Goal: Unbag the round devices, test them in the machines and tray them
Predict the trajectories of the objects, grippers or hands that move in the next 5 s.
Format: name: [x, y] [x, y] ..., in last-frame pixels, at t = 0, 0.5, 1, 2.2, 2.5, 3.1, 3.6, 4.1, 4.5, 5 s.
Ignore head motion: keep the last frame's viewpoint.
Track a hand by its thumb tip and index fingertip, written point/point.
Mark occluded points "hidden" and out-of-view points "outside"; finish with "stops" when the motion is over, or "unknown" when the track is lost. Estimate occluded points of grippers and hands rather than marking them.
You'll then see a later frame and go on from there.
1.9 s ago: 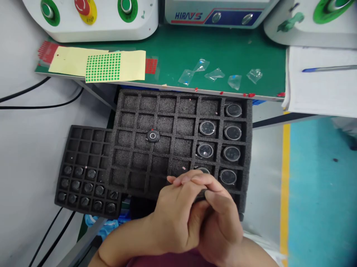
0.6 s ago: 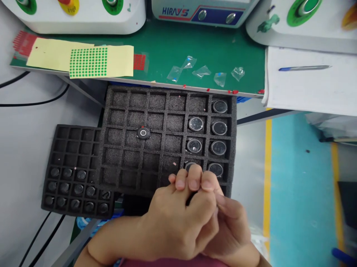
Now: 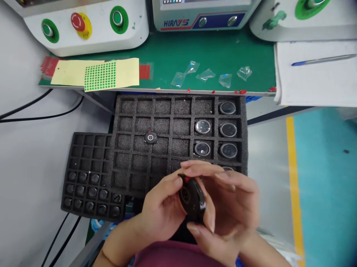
round black smartwatch body: [192, 199] [194, 208] [186, 215] [184, 141] stops
round black smartwatch body: [151, 137] [151, 137] [151, 137] [177, 163] [187, 192] [192, 197] [193, 205] [193, 209] [188, 215] [190, 221]
left hand: [185, 174]/[200, 197] [191, 182]/[205, 206] [176, 182]/[180, 211] [175, 168]/[158, 163] [188, 191]/[170, 176] [187, 193]/[178, 175] [189, 203]/[173, 183] [189, 203]/[181, 181] [173, 178]/[193, 215] [180, 188]/[203, 221]
right hand: [190, 221]/[221, 180] [189, 232]/[216, 198] [191, 256]/[211, 207] [181, 165]/[173, 149] [181, 213]/[196, 170] [184, 231]/[209, 166] [195, 253]/[225, 185] [195, 257]/[220, 173] [190, 257]/[214, 204] [190, 262]/[211, 225]

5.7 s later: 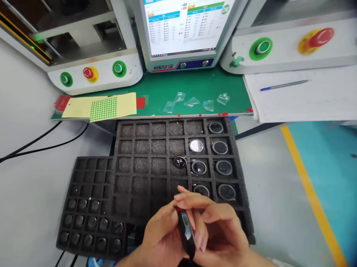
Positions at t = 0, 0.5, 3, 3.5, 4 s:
round black smartwatch body: [179, 162] [181, 160] [156, 90] [156, 90] [106, 53]
round black smartwatch body: [186, 233] [215, 179] [198, 88] stops
round black smartwatch body: hidden hidden [93, 33] [115, 63] [132, 86]
round black smartwatch body: hidden hidden outside [234, 84] [232, 84]
left hand: [177, 206]/[192, 232] [185, 168]/[180, 157] [105, 63]/[103, 41] [146, 91]/[144, 81] [110, 55]/[106, 47]
right hand: [188, 257]/[202, 222] [213, 187]/[236, 177] outside [236, 79]/[230, 80] [196, 91]/[195, 85]

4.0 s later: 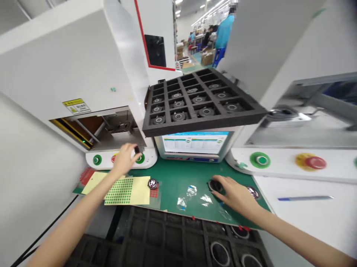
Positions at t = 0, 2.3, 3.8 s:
round black smartwatch body: [215, 185] [297, 102] hidden
left hand: [139, 153]/[138, 146] [126, 141]/[131, 143] unknown
right hand: [213, 190]/[211, 181] [244, 132]/[237, 128] unknown

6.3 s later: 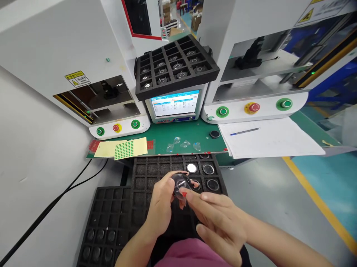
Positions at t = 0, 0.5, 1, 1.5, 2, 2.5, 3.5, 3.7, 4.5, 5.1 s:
round black smartwatch body: [181, 185] [171, 182] [185, 162] [189, 158] [193, 154] stops
round black smartwatch body: [214, 134] [214, 134] [214, 134] [214, 134] [214, 134] [218, 125] [202, 194] [202, 195] [167, 169] [176, 176]
clear plastic film piece: [182, 183] [172, 182] hidden hidden hidden hidden hidden hidden hidden hidden
left hand: [174, 176]/[190, 176] [167, 172]/[172, 179] [188, 162]/[188, 162] [196, 156]/[193, 153] [203, 155]/[200, 155] [232, 124]/[227, 121] [216, 199]/[222, 195] [211, 199]/[218, 195] [170, 167]/[169, 165] [180, 176]/[181, 173]

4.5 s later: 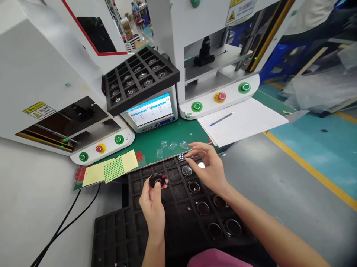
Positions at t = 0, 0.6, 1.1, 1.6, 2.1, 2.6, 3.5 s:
round black smartwatch body: [158, 181] [168, 186] [147, 186] [147, 188] [165, 190] [164, 190] [171, 193]
clear plastic film piece with blue tab: [164, 144] [164, 144] [163, 145] [163, 138] [167, 186] [164, 188] [169, 190]
left hand: [158, 181]/[158, 178] [169, 188]/[171, 183] [145, 185]/[146, 184] [148, 187]/[150, 186] [151, 197]/[160, 186] [157, 200]/[162, 188] [169, 197]/[168, 191]
right hand: [188, 160]/[194, 153] [177, 186]/[181, 176] [164, 149]/[161, 144] [163, 141]/[155, 133] [175, 201]/[161, 210] [173, 207]/[155, 215] [178, 174]/[181, 166]

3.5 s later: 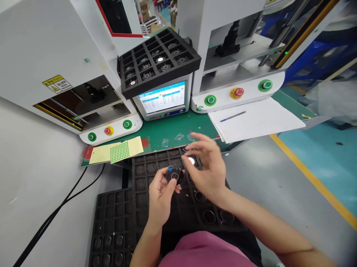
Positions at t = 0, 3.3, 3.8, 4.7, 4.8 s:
round black smartwatch body: [174, 176] [194, 231] [194, 231] hidden hidden
round black smartwatch body: hidden [120, 228] [182, 217] [191, 222] [191, 227]
left hand: [174, 176]/[173, 171] [117, 230]/[123, 225] [178, 222]/[182, 207] [202, 242]/[187, 213] [202, 244]/[187, 216]

